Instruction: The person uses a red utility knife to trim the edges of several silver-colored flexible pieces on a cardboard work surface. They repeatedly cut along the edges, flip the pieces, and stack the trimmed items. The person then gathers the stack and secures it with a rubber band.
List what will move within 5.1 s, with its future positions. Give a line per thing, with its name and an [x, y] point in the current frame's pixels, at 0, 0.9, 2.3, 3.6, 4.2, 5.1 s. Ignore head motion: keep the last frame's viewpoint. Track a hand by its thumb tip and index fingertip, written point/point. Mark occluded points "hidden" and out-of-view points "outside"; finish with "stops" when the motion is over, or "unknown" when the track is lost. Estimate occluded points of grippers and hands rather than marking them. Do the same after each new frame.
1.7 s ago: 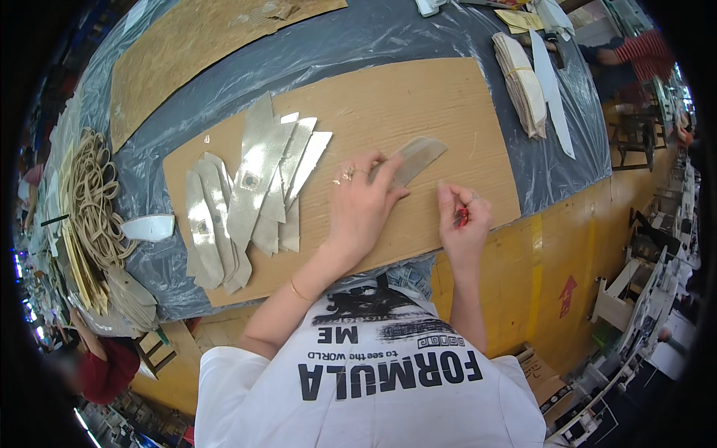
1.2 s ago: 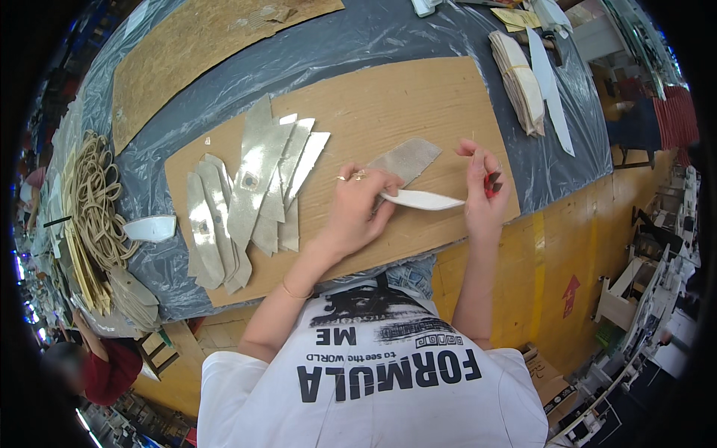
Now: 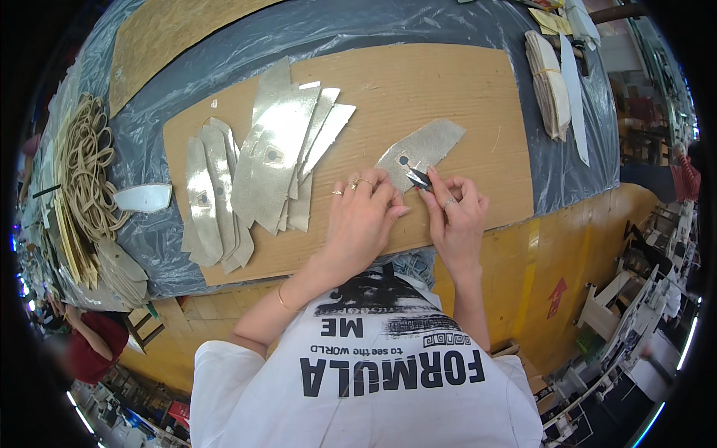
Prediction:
red thread snips: [421, 180] [442, 172] [483, 187] [472, 186] [472, 181] [415, 202]
silver flexible piece: [406, 159] [411, 164] [408, 169] [394, 181] [208, 142] [235, 138]
left hand: [402, 208]/[391, 200] [412, 165]/[410, 156] [409, 205]/[397, 156] [376, 183]/[354, 137] [263, 155]/[185, 116] [387, 199]/[375, 189]
right hand: [424, 195]/[429, 171] [444, 188]/[450, 167] [451, 179]/[472, 158] [445, 179]/[478, 147] [447, 172]/[470, 150] [410, 216]/[421, 189]

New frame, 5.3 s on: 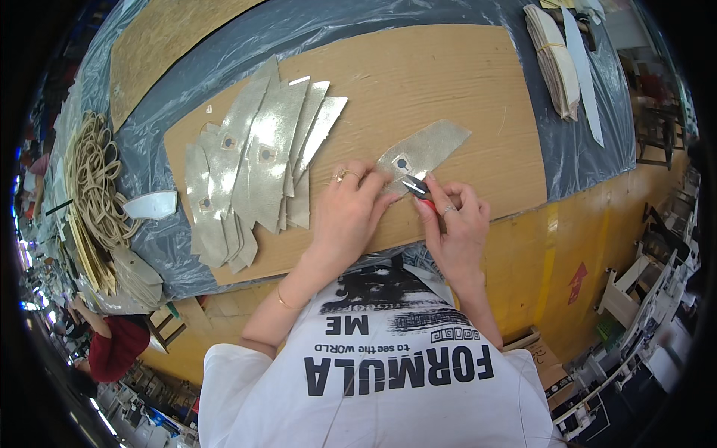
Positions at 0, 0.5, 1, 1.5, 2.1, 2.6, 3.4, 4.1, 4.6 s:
red thread snips: [420, 190] [419, 189] [497, 165] [511, 157] stops
silver flexible piece: [403, 162] [403, 166] [407, 169] [412, 174] [290, 174] [303, 184] [339, 191] hidden hidden
stack of silver pieces: [255, 170] [255, 170] [255, 170] [255, 170] [236, 181] [255, 180] [279, 168] [305, 129] [316, 149]
left hand: [389, 192]/[381, 181] [396, 191]/[386, 186] [436, 233]/[432, 221] [221, 179]/[206, 158] [262, 205]/[236, 183] [302, 199]/[248, 158] [277, 137]/[260, 122] [305, 166]/[278, 114] [334, 183]/[298, 122]
right hand: [417, 205]/[427, 177] [422, 204]/[427, 177] [480, 162]/[511, 137] [423, 177]/[433, 141] [316, 171]/[230, 137] [303, 143]/[274, 105] [353, 185]/[312, 134] [400, 179]/[380, 175] [351, 151]/[324, 103]

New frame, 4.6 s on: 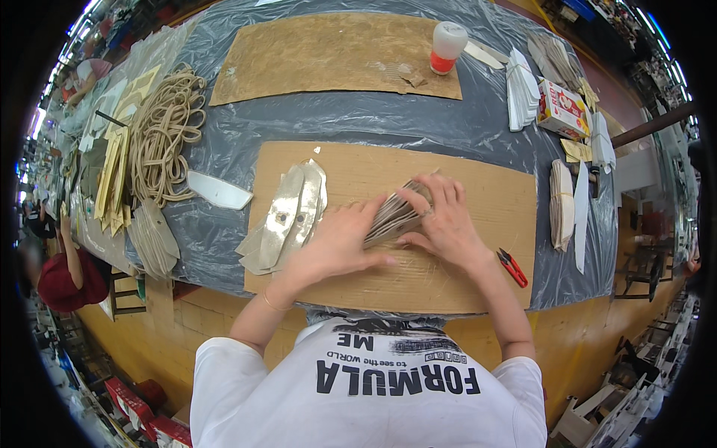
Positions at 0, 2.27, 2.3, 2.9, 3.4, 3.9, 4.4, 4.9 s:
stack of silver pieces: [387, 221] [378, 224] [383, 223] [414, 225] [430, 237] [406, 236] [410, 226] [420, 220]
left hand: [390, 250]/[381, 196] [333, 219]/[338, 207] [336, 218]/[342, 205] [342, 224]/[372, 207] [361, 219]/[383, 204] [340, 212]/[359, 203] [346, 233]/[390, 196] [317, 258]/[305, 234]
right hand: [408, 232]/[408, 192] [404, 236]/[392, 226] [411, 233]/[396, 224] [439, 250]/[406, 227] [452, 267]/[418, 226] [411, 276]/[411, 236] [396, 277]/[430, 207] [417, 234]/[428, 211]

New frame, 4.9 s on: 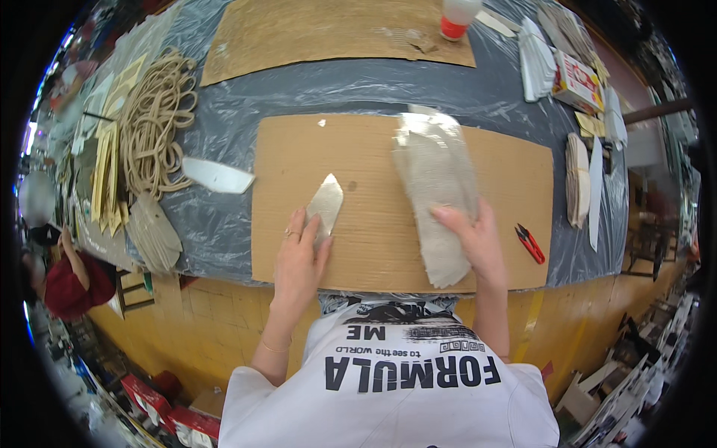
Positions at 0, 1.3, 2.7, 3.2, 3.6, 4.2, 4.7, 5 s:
stack of silver pieces: [438, 196] [355, 186] [312, 195] [310, 197] [325, 185] [365, 207] [370, 211] [360, 212]
rubber band: hidden [488, 135] hidden hidden hidden [491, 147] [463, 184] [455, 185]
left hand: [328, 239]/[314, 214] [350, 217]/[331, 152] [335, 222]/[300, 173] [336, 220]/[307, 169] [322, 225]/[292, 173] [312, 189]/[364, 183] [325, 188]/[382, 185] [339, 196]/[396, 190]
right hand: [436, 212]/[445, 185] [484, 141]/[496, 109] [347, 148]/[342, 139] [328, 159]/[335, 161] [366, 149]/[374, 135] [493, 158]/[500, 159] [474, 179]/[476, 166] [479, 179]/[474, 161]

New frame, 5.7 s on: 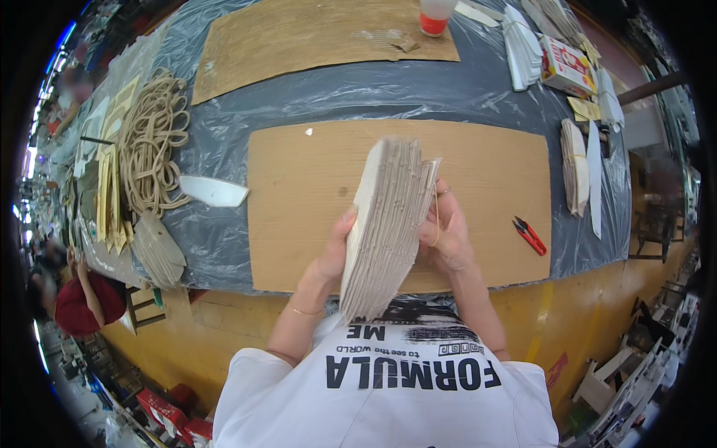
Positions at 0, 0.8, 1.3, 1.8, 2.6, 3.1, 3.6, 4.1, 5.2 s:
stack of silver pieces: [388, 227] [289, 129] [407, 235] [417, 208] [329, 76] [251, 124] stops
rubber band: [436, 211] [432, 164] hidden hidden hidden [239, 119] [227, 125] stops
silver piece with white backing: [213, 192] [213, 192] [213, 192] [213, 192] [213, 192] [191, 193] [370, 225] [356, 223] [362, 215]
left hand: [343, 205]/[395, 205] [263, 144]/[276, 123] [409, 208]/[405, 182] [427, 235]/[410, 174] [197, 185]/[181, 189] [180, 212]/[173, 211] [351, 237]/[340, 224] [335, 208]/[346, 216] [332, 254]/[321, 186]
right hand: [416, 233]/[414, 170] [508, 230]/[569, 146] [482, 207]/[452, 127] [437, 236]/[458, 165] [383, 123]/[398, 80] [289, 145]/[281, 89] [375, 220]/[364, 207] [378, 236]/[360, 231] [372, 205]/[346, 191]

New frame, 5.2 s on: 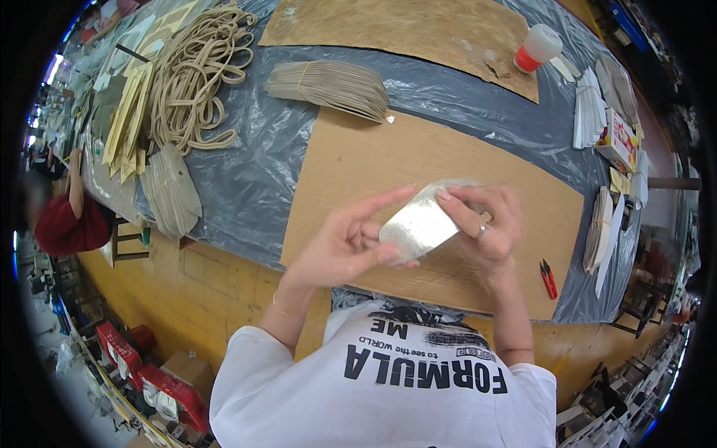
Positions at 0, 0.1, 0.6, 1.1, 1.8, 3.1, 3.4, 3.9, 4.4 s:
silver piece with white backing: [426, 220] [414, 232] [417, 206] [366, 176] [381, 183] [406, 172] [413, 169] [433, 167] [397, 196]
left hand: [399, 254]/[402, 181] [393, 269]/[394, 185] [373, 244]/[361, 165] [323, 222]/[314, 162] [337, 218]/[340, 178] [379, 158]/[374, 125] [404, 166]/[384, 130] [372, 158]/[355, 110] [389, 159]/[376, 121]
right hand: [444, 214]/[435, 196] [429, 227]/[423, 203] [427, 211]/[416, 194] [437, 174]/[464, 129] [377, 185]/[372, 160] [418, 184]/[425, 164] [424, 182]/[428, 164] [453, 178]/[457, 160] [387, 225]/[387, 213]

